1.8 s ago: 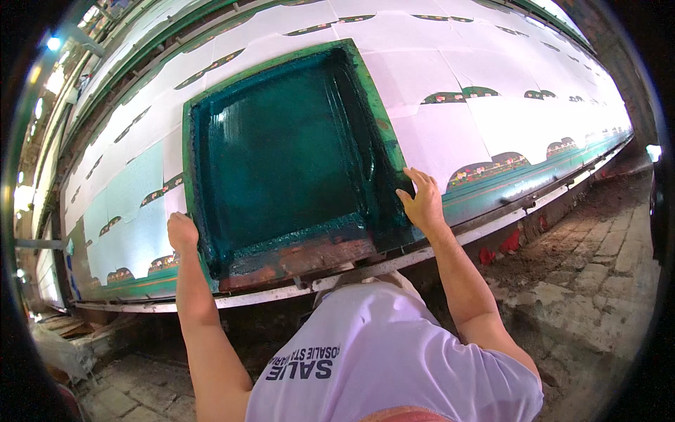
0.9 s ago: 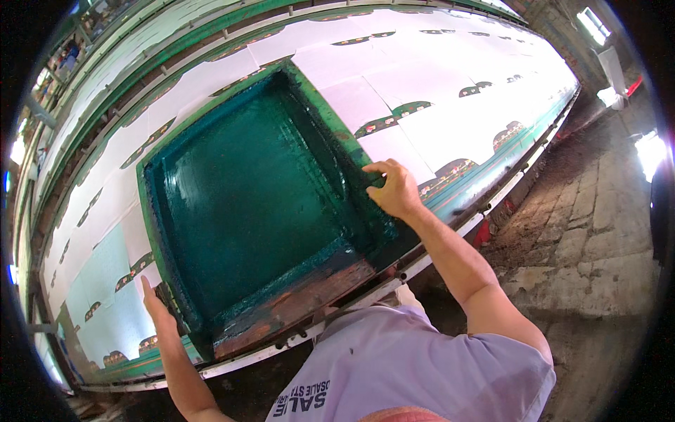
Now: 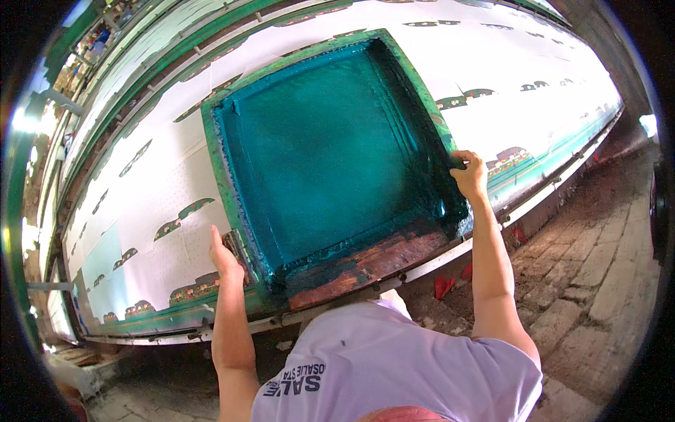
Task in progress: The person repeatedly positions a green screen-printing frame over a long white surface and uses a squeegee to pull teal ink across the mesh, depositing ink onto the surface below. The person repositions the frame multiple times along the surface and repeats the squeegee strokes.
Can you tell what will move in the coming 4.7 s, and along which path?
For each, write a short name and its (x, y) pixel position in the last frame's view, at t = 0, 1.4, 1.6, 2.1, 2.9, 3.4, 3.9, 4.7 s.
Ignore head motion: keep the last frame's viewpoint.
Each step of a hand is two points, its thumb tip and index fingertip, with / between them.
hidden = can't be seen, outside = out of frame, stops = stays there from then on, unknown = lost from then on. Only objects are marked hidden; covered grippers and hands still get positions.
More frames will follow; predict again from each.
green screen-printing frame: (329, 164) (347, 169) stops
wooden squeegee: (367, 264) (386, 247) (386, 252) (355, 187) (315, 81) (318, 84) (352, 167) (387, 255)
left hand: (211, 226)/(228, 228) (252, 209)/(257, 216) (254, 207)/(259, 213) (253, 213)/(253, 215) (242, 231)/(239, 235) (241, 230)/(240, 234) (244, 217)/(244, 221) (236, 219)/(237, 224)
right hand: (455, 171)/(453, 156) (399, 248)/(380, 239) (396, 251)/(378, 241) (369, 186)/(348, 177) (322, 80)/(308, 78) (322, 83)/(310, 81) (358, 168)/(349, 166) (389, 273)/(377, 249)

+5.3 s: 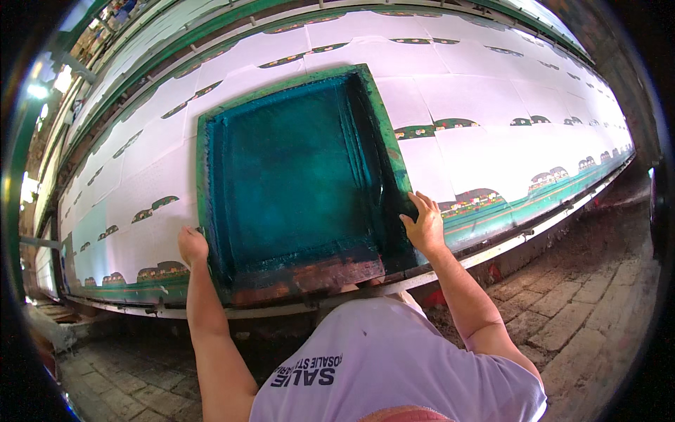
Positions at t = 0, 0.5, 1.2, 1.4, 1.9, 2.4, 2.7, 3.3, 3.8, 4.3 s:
green screen-printing frame: (297, 181) (300, 186) (368, 153) (413, 145) (464, 140) (478, 140) (479, 147) stops
wooden squeegee: (308, 279) (320, 284) (392, 255) (440, 236) (499, 223) (509, 218) (514, 219) (517, 208) (503, 183) (471, 104)
left hand: (189, 226)/(188, 231) (189, 224)/(196, 232) (216, 190)/(242, 196) (269, 169)/(290, 178) (371, 166)/(379, 176) (395, 165)/(391, 180) (402, 160)/(396, 181) (415, 157)/(405, 168) (419, 161)/(410, 169) (407, 173)/(400, 180)
right hand: (403, 218)/(410, 193) (405, 210)/(414, 182) (478, 170)/(478, 149) (505, 167)/(506, 148) (537, 168)/(539, 151) (542, 169)/(544, 155) (527, 226)/(522, 214) (525, 211)/(514, 200) (509, 185)/(499, 174) (476, 108)/(463, 97)

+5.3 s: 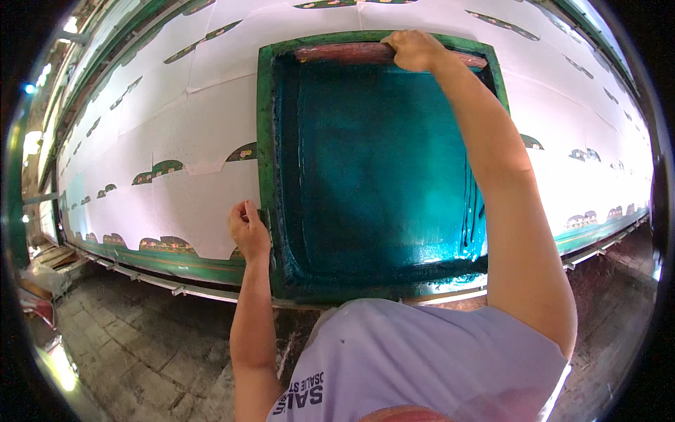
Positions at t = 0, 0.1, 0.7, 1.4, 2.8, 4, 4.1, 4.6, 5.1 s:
green screen-printing frame: (385, 164) (385, 164) (385, 164) (385, 164) (399, 149) (549, 155) (550, 153) (551, 163) (549, 165)
wooden squeegee: (392, 54) (395, 55) (402, 209) (400, 270) (397, 272) (556, 247) (558, 247) (564, 248) (571, 244)
left hand: (247, 202)/(247, 204) (247, 201)/(247, 204) (260, 180)/(259, 182) (258, 172)/(255, 172) (227, 181)/(239, 185) (491, 169)/(484, 175) (499, 172)/(493, 177) (502, 177)/(488, 182) (517, 175)/(495, 177)
right hand: (401, 52)/(386, 44) (400, 57)/(386, 50) (413, 215)/(396, 203) (385, 287)/(387, 259) (501, 219)/(511, 198) (590, 206)/(596, 195) (591, 207)/(596, 195) (594, 216)/(600, 204) (572, 247)/(572, 236)

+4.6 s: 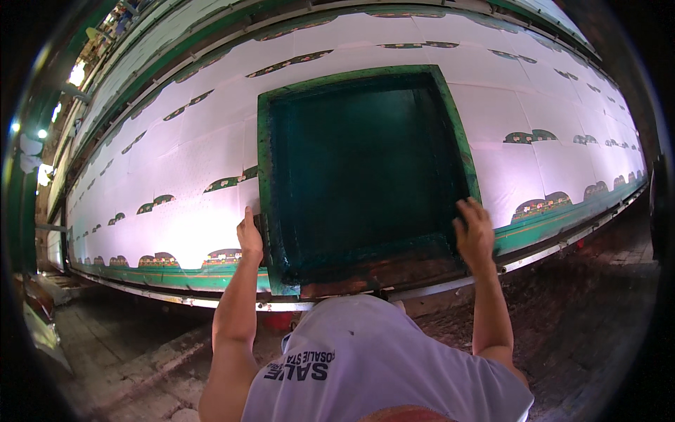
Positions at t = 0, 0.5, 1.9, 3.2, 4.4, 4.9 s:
wooden squeegee: (380, 274) (379, 267) (353, 100) (375, 196) (376, 270) (384, 275)
left hand: (246, 207)/(260, 214) (259, 202)/(264, 209) (253, 216)/(252, 219) (256, 206)/(257, 207) (244, 208)/(242, 210) (246, 203)/(248, 213)
right hand: (458, 222)/(462, 202) (389, 271)/(373, 256) (357, 103)/(342, 94) (378, 198)/(366, 189) (467, 226)/(474, 204) (469, 218)/(477, 191)

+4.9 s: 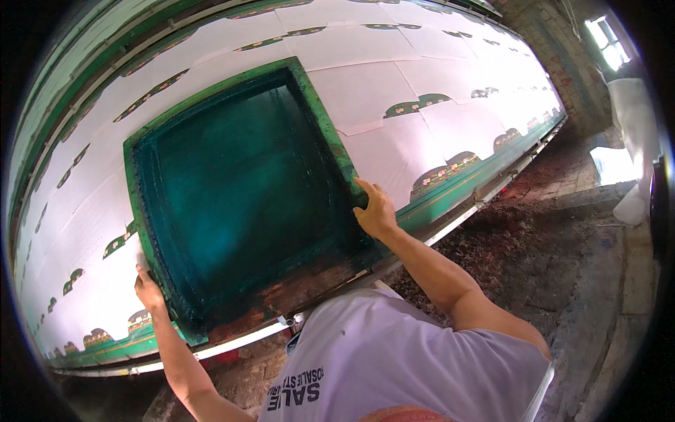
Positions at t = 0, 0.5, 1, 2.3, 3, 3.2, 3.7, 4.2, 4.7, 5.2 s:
green screen-printing frame: (245, 195) (271, 173) (370, 133) (414, 128) stops
wooden squeegee: (285, 295) (312, 276) (426, 213) (467, 192) (467, 187) (461, 178) (411, 93) (391, 53) (399, 66) (442, 139)
left hand: (137, 262)/(146, 270) (133, 249)/(150, 246) (245, 181)/(272, 183) (342, 157)/(347, 177) (362, 151)/(350, 159) (361, 150)/(349, 158) (354, 163)/(345, 171) (352, 171)/(341, 180) (350, 167)/(338, 177) (346, 160)/(341, 160)
right hand: (357, 210)/(358, 179) (395, 174)/(390, 150) (464, 145)/(462, 125) (479, 196)/(473, 184) (474, 186)/(462, 180) (466, 176)/(455, 169) (416, 96)/(402, 87) (395, 57)/(381, 49) (402, 68)/(388, 62) (445, 144)/(436, 138)

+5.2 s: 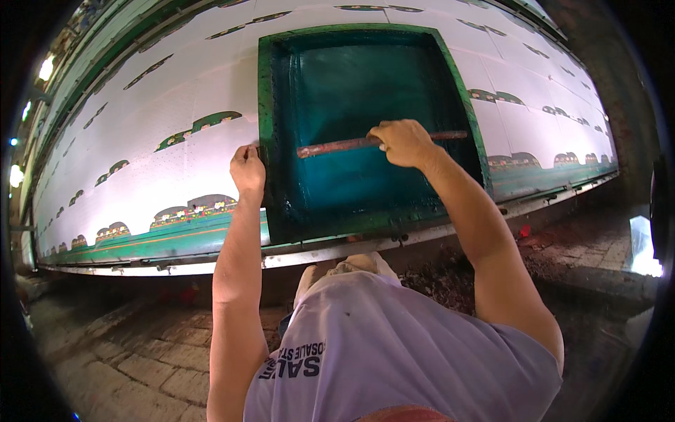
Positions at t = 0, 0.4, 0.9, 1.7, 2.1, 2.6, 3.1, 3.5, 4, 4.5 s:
green screen-printing frame: (367, 127) (367, 127) (367, 127) (377, 117) (391, 113) (474, 110) (519, 113) (528, 116) (532, 115) (531, 123)
wooden squeegee: (382, 140) (394, 202) (392, 210) (384, 219) (387, 212) (482, 185) (529, 183) (538, 186) (539, 184) (545, 177)
left hand: (251, 146)/(254, 146) (254, 142)/(257, 143) (243, 149)/(242, 152) (237, 144)/(239, 164) (226, 133)/(242, 152) (334, 86)/(357, 113) (440, 103)/(448, 120) (466, 115)/(462, 122) (467, 117)/(463, 127) (476, 118)/(463, 134)
right hand: (383, 147)/(374, 137) (386, 215)/(381, 193) (420, 210)/(417, 194) (468, 164)/(475, 140) (480, 148)/(480, 128) (531, 140)/(531, 125) (555, 151)/(556, 138) (559, 156)/(560, 143) (562, 156)/(565, 146) (555, 182)/(551, 174)

